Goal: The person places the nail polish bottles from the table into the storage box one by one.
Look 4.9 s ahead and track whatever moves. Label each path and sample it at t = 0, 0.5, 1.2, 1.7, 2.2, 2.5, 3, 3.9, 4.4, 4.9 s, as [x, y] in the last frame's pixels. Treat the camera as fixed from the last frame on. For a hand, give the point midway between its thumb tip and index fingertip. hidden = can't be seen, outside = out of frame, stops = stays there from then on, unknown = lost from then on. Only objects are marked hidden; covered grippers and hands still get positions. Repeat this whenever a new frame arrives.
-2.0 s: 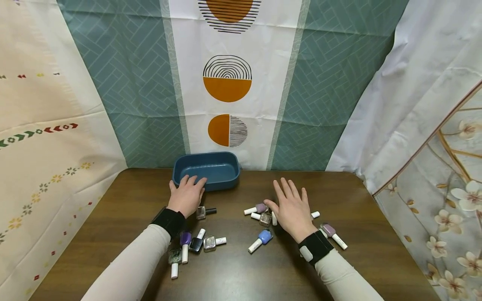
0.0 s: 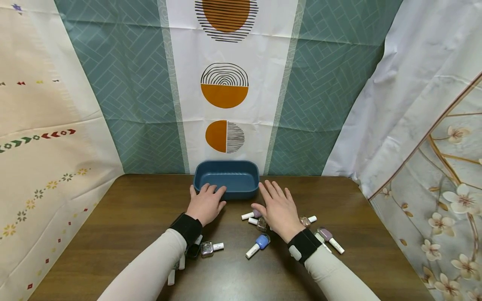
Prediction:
left hand: [223, 195] [228, 196] [230, 197] [230, 197] [228, 196] [219, 194] [207, 203] [198, 221] stops

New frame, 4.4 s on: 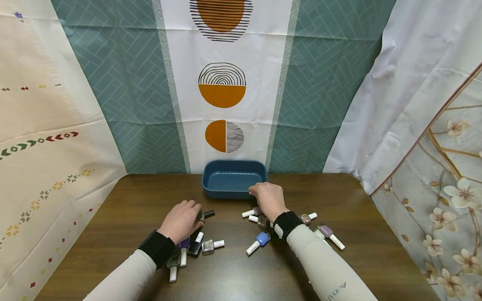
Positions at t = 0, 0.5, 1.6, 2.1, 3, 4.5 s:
nail polish bottle with black cap: [203, 216] [204, 215] [204, 215] [207, 210] [216, 191] [220, 178]
left hand: [198, 220] [198, 220] [197, 219] [201, 213] [209, 195] [214, 183]

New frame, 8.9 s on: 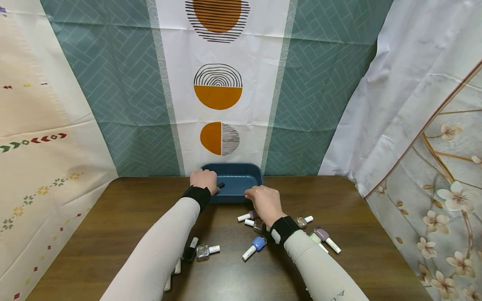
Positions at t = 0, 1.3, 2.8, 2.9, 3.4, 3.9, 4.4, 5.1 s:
left hand: [214, 189] [214, 184] [218, 202] [218, 204] [218, 211] [218, 218] [217, 227] [216, 244]

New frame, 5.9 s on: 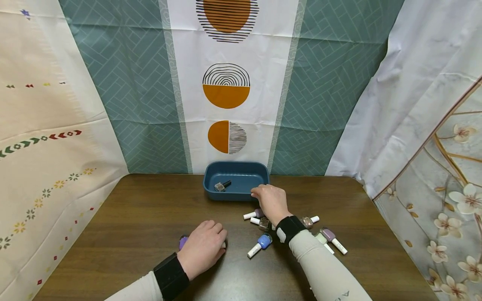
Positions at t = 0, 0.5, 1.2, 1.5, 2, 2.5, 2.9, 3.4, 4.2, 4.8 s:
silver glitter nail polish bottle with white cap: [222, 245] [222, 245] [223, 244] [223, 245] [222, 241] [221, 235] [221, 229] [219, 213] [219, 191] [218, 179]
left hand: [222, 245] [222, 245] [221, 246] [221, 244] [220, 242] [219, 237] [219, 231] [218, 214] [218, 190] [217, 180]

